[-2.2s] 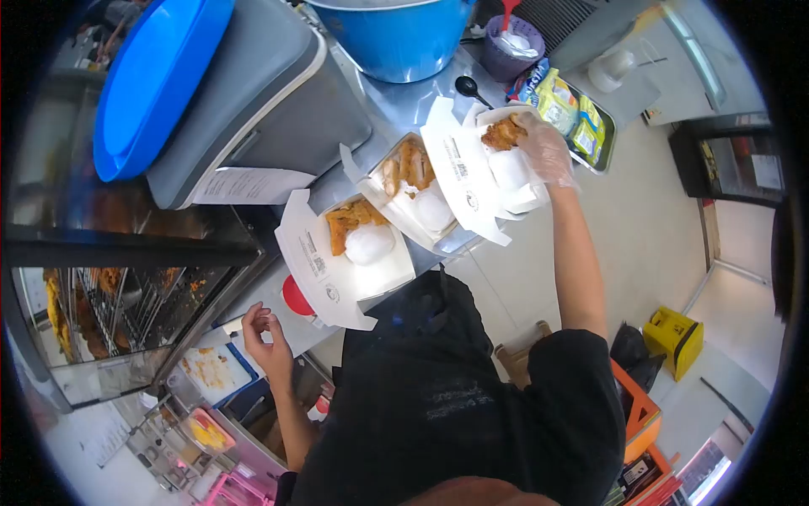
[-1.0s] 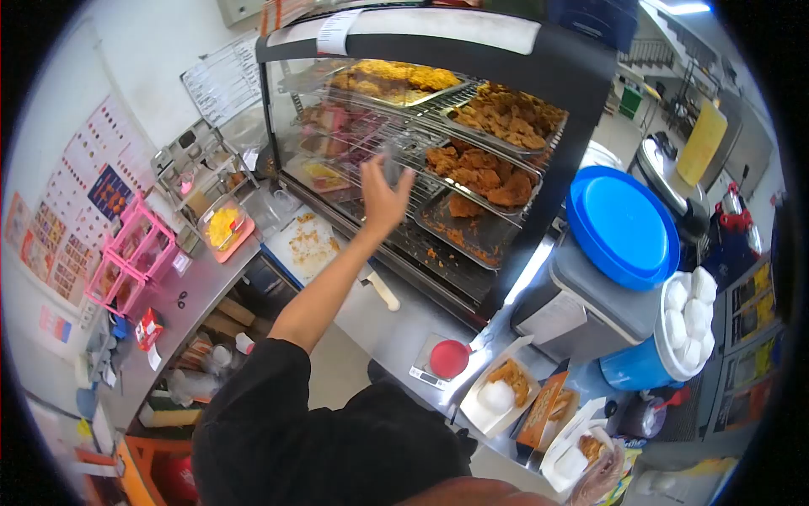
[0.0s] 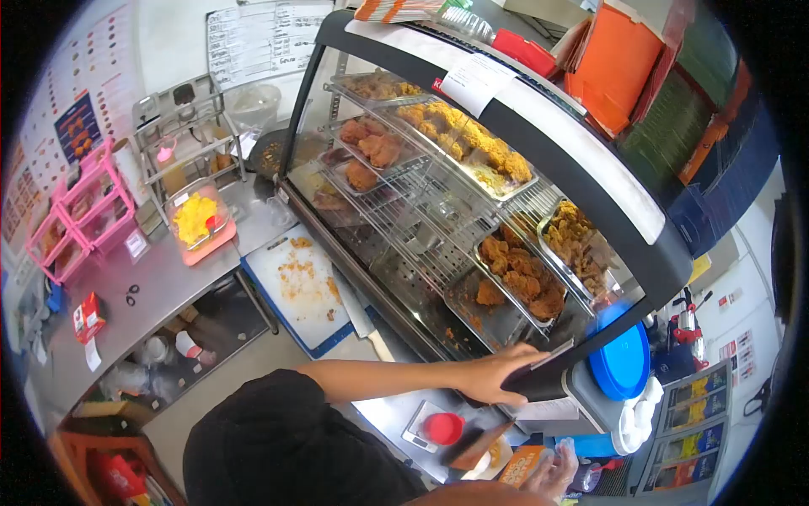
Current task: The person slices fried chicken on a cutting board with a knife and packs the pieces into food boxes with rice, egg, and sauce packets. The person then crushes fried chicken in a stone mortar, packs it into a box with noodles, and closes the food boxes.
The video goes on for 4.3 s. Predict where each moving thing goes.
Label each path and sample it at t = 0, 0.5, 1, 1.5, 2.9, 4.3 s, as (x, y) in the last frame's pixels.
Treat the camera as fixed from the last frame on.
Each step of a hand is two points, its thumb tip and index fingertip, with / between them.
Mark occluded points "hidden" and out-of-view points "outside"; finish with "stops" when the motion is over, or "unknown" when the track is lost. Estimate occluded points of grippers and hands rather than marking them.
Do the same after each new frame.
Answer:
white food box with chicken and rice: (488, 458) (488, 458) (488, 458) (483, 457) (465, 474) (149, 288)
sliding glass door of display case: (506, 272) (509, 307) stops
left hand: (523, 399)/(550, 350) (463, 315)/(470, 307) (432, 483)/(442, 481) outside/(462, 502) (430, 488)/(430, 482) (128, 301)/(123, 301)
right hand: (547, 458)/(568, 446) (518, 471)/(530, 461) outside (468, 475)/(467, 471) (496, 457)/(492, 463) (202, 222)/(213, 223)

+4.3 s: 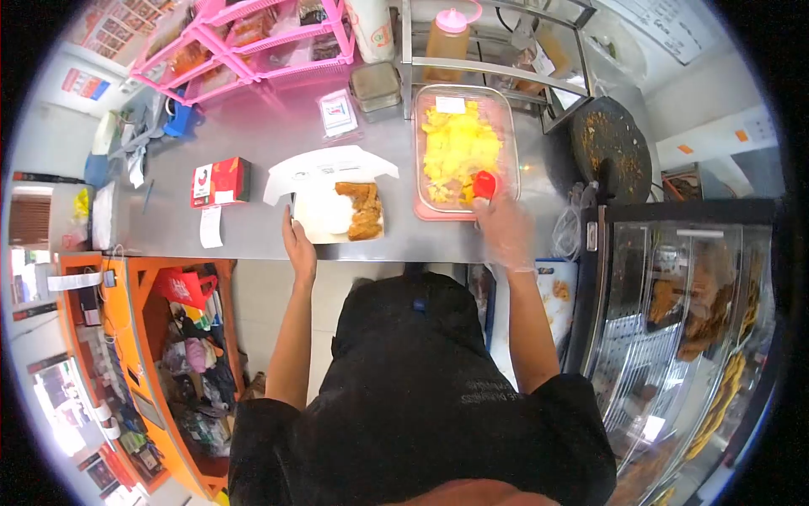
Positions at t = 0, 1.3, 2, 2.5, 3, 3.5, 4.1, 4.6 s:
red scoop: (484, 186) (435, 183) (479, 185) (353, 176) (301, 196) (294, 224) (490, 190) (484, 187)
left hand: (297, 220)/(287, 206) (427, 198)/(415, 177) (435, 204)/(412, 180) (389, 257)/(393, 250) (353, 273)/(356, 267) (301, 253)/(295, 243) (284, 229)/(287, 227) (328, 217)/(315, 192)
right hand: (483, 201)/(494, 208) (461, 192)/(456, 195) (508, 193)/(506, 189) (395, 185)/(392, 181) (334, 193)/(330, 189) (327, 223)/(326, 220) (518, 203)/(515, 196) (501, 197)/(499, 179)

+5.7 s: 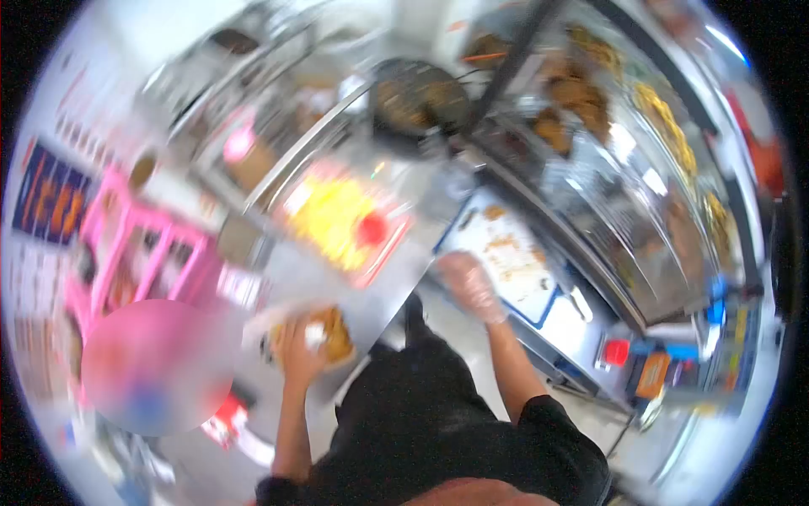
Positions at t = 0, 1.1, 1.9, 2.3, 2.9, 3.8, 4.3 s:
white food box with chicken and rice: (311, 336) hidden (523, 467) (369, 422) (277, 372) (270, 351) (270, 351)
white order receipt: hidden (737, 161) (641, 305) (326, 485) (308, 391) (301, 395) (301, 395)
left hand: (321, 343)/(311, 319) (739, 164)/(737, 130) (629, 337)/(652, 284) (348, 489)/(304, 485) (306, 391)/(278, 388) (318, 406)/(294, 418) (331, 408)/(308, 417)
right hand: (452, 271)/(444, 263) (608, 324)/(606, 320) (532, 328)/(524, 322) (380, 343)/(381, 338) (316, 316)/(318, 313) (353, 34)/(355, 30) (365, 22)/(350, 17)

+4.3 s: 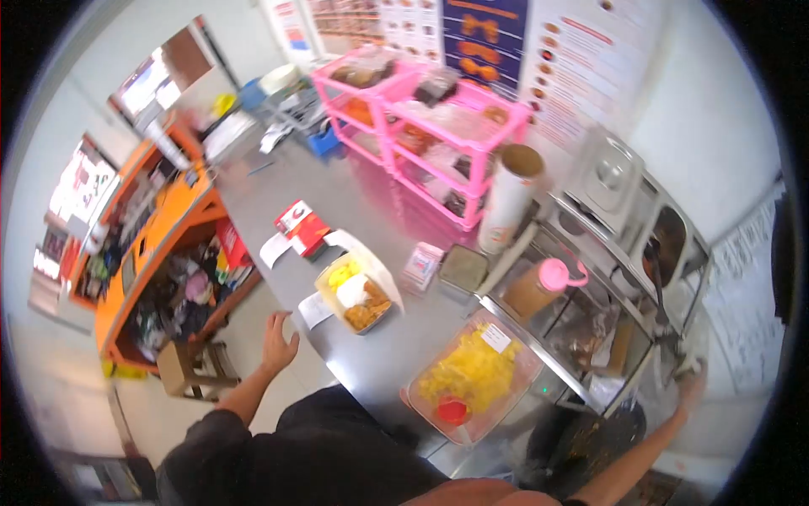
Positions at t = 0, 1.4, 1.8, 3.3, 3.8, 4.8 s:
small green packet: (689, 368) (318, 292) (360, 283) hidden (370, 278) (370, 278)
dark sauce packet: hidden hidden hidden (347, 192) (346, 289) (341, 302)
left hand: (294, 336)/(289, 315) (314, 294)/(309, 281) (329, 311)/(344, 277) (328, 185)/(339, 189) (301, 231)/(307, 229) (320, 405)/(322, 403)
right hand: (687, 379)/(695, 359) (324, 294)/(329, 290) (365, 275)/(371, 269) (351, 268)/(371, 260) (341, 291)/(348, 290) (388, 363)/(445, 386)

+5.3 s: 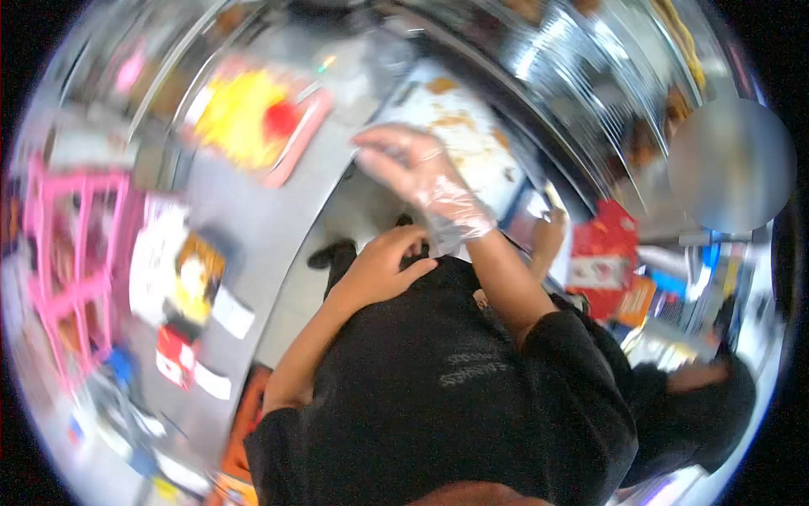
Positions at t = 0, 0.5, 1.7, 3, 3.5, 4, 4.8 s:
left hand: (431, 263)/(428, 239) (504, 268)/(501, 255) (435, 381)/(434, 370) unknown
right hand: (367, 159)/(359, 146) (543, 158)/(534, 143) (439, 383)/(443, 378) unknown

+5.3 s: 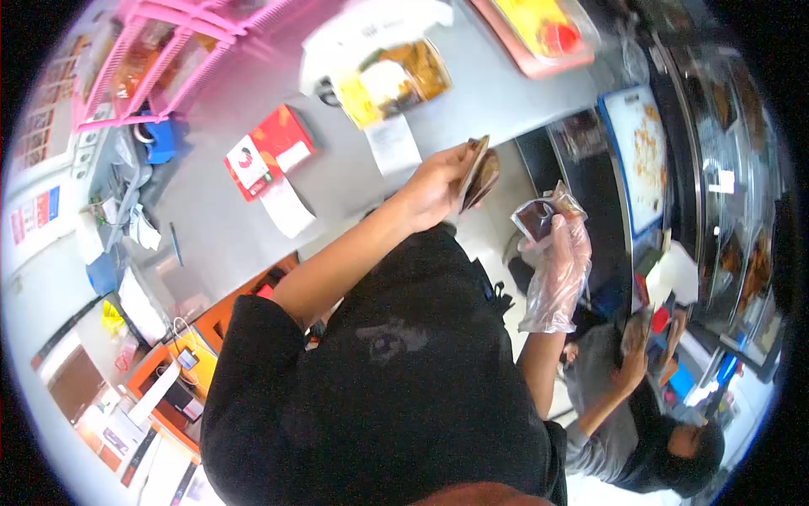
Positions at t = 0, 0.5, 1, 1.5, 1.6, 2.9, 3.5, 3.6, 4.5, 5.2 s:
brown sauce packets: (477, 176) (320, 130) (308, 83) outside outside outside outside outside (598, 299) (510, 472)
brown sauce packet: (544, 215) outside hidden hidden hidden hidden hidden hidden hidden hidden
clear packets of green garnish: hidden hidden hidden hidden hidden hidden hidden hidden (633, 289) (501, 476)
left hand: (472, 160)/(491, 156) (310, 104)/(325, 96) (289, 58)/(301, 55) outside outside outside outside outside (619, 284)/(628, 281) (513, 477)/(513, 477)
right hand: (558, 219)/(554, 200) outside unknown

